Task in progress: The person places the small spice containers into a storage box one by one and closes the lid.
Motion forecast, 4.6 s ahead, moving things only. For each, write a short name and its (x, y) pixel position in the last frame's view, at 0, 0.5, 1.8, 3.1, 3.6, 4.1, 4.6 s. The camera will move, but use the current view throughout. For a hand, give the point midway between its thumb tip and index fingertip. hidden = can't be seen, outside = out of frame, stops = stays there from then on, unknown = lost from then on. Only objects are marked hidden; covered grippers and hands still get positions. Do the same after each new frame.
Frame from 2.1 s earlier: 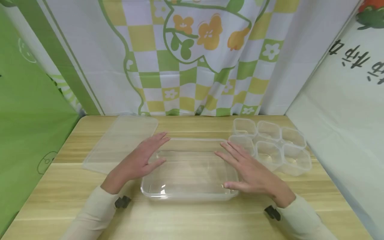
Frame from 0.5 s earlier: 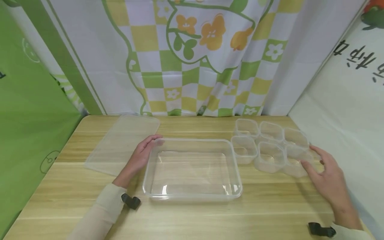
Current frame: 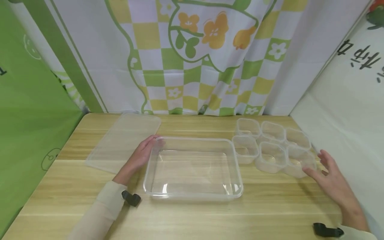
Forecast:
small clear plastic container: (299, 162) (300, 162) (300, 163) (297, 149) (260, 145) (227, 142) (207, 142)
right hand: (314, 157) (312, 159) (307, 159) (305, 146) (267, 141) (234, 138) (214, 137)

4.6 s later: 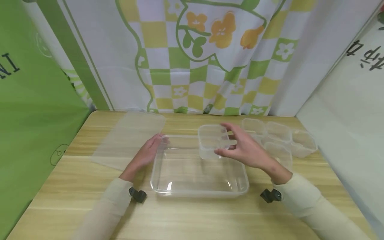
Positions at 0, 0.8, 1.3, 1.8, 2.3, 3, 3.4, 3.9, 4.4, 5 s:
small clear plastic container: (213, 141) (192, 141) (183, 143) (176, 146) (174, 150) (171, 152) stops
right hand: (219, 136) (198, 137) (190, 138) (183, 140) (181, 146) (178, 148) (178, 147) (178, 149) (180, 144) (200, 138)

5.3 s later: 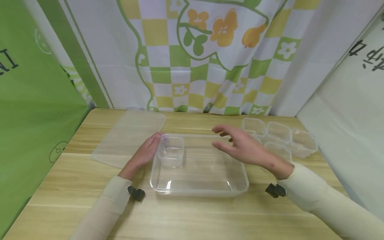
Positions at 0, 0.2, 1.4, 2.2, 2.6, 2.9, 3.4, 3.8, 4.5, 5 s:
small clear plastic container: (278, 153) (278, 153) (278, 153) (277, 158) (277, 157) (277, 158) (277, 158) (278, 160) (287, 157) (287, 153)
right hand: (215, 136) (230, 135) (284, 147) (287, 153) (287, 154) (287, 155) (288, 154) (288, 155) (298, 154) (299, 149)

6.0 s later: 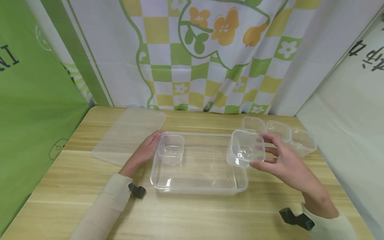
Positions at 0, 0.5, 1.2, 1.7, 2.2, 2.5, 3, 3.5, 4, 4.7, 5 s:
small clear plastic container: (246, 149) (223, 155) (198, 160) (185, 167) (179, 170) (176, 171) (173, 173) (169, 173) stops
right hand: (256, 147) (232, 153) (207, 157) (193, 163) (187, 167) (186, 167) (184, 169) (184, 167) (183, 168) (192, 164) (204, 160)

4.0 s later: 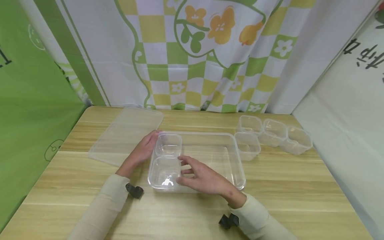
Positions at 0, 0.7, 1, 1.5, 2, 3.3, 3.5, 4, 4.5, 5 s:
right hand: (180, 167) (189, 163) (201, 159) (237, 144) (255, 138) (254, 142) (254, 143) (253, 143) (256, 143) (262, 140)

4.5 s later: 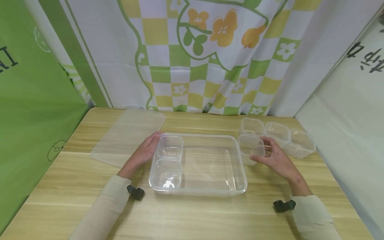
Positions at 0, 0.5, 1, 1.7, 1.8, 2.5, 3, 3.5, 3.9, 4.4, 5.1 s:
small clear plastic container: (251, 149) (256, 146) (260, 139) (247, 135) (244, 135) (218, 141) (207, 148) (202, 151) (200, 152) stops
right hand: (258, 146) (264, 142) (270, 136) (256, 132) (253, 132) (225, 139) (214, 145) (209, 146) (207, 148) stops

